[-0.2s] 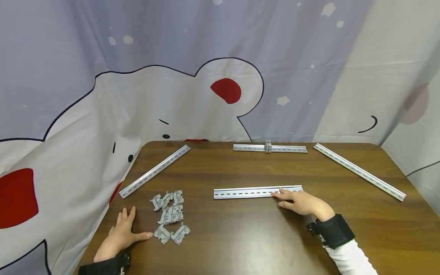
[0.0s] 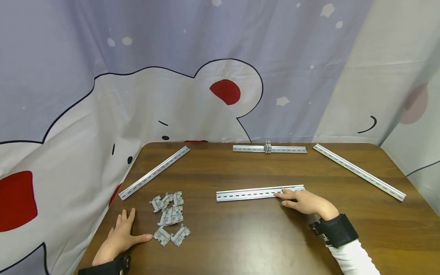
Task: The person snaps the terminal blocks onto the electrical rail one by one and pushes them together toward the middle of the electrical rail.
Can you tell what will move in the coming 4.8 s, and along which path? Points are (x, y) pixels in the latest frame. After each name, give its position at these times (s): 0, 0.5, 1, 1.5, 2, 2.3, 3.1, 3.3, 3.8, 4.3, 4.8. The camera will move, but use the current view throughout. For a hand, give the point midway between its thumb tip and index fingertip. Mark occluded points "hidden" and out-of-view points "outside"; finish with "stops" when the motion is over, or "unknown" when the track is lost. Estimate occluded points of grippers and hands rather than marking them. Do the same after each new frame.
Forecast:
gray terminal block: (180, 235) (180, 235) (180, 235) (180, 235) (180, 235) (180, 235) (180, 235) (181, 234) (204, 221) (227, 214) (229, 199)
right hand: (274, 197) (279, 195) (281, 197) (276, 201) (264, 199) (217, 218) (180, 231) (181, 230) (201, 221) (226, 210) (230, 201)

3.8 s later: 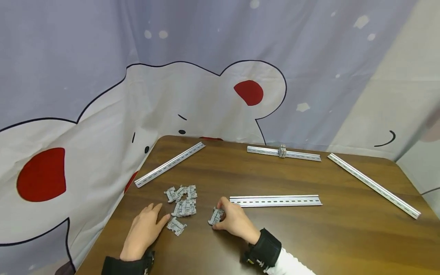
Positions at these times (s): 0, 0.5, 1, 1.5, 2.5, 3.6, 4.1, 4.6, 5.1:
gray terminal block: (216, 216) (239, 212) (242, 197) (237, 198) stops
gray terminal block: (190, 207) hidden hidden hidden hidden (188, 204) (226, 195) (255, 200) (251, 199)
left hand: (166, 208) (224, 197) (230, 202) (230, 199) (207, 186) (147, 186) (205, 186) (233, 204) (233, 203)
right hand: (213, 216) (238, 208) (243, 199) (238, 200) (234, 197) (187, 207) (224, 197) (255, 194) (249, 194)

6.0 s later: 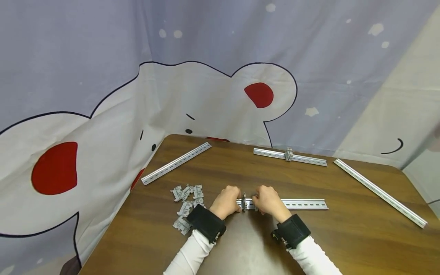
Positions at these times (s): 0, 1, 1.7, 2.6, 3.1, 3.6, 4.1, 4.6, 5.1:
gray terminal block: hidden (198, 207) (196, 203) (204, 210) (222, 221) (264, 219) (284, 207) (294, 202) (294, 202)
left hand: (237, 206) (190, 178) (186, 178) (197, 182) (220, 193) (235, 202) stops
right hand: (253, 198) (224, 193) (195, 207) (205, 214) (224, 224) (265, 220) (283, 209) (295, 204) (295, 203)

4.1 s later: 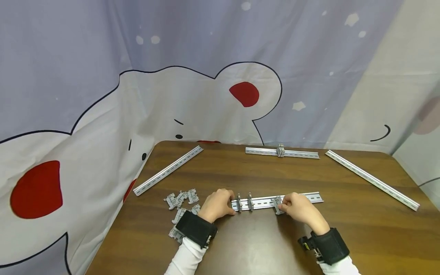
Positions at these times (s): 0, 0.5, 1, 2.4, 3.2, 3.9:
gray terminal block: (278, 205) (289, 198) (288, 199) (294, 194) (280, 195) (282, 199)
right hand: (278, 207) (289, 200) (290, 199) (295, 195) (272, 196) (252, 203)

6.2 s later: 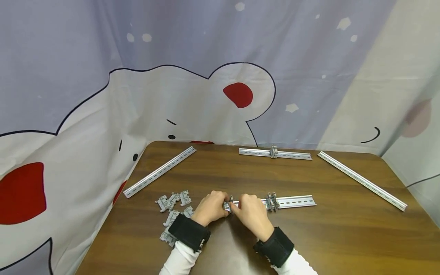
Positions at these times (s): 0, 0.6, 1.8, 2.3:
gray terminal block: (232, 203) (242, 202) (268, 199) hidden
right hand: (237, 205) (241, 205) (269, 199) unknown

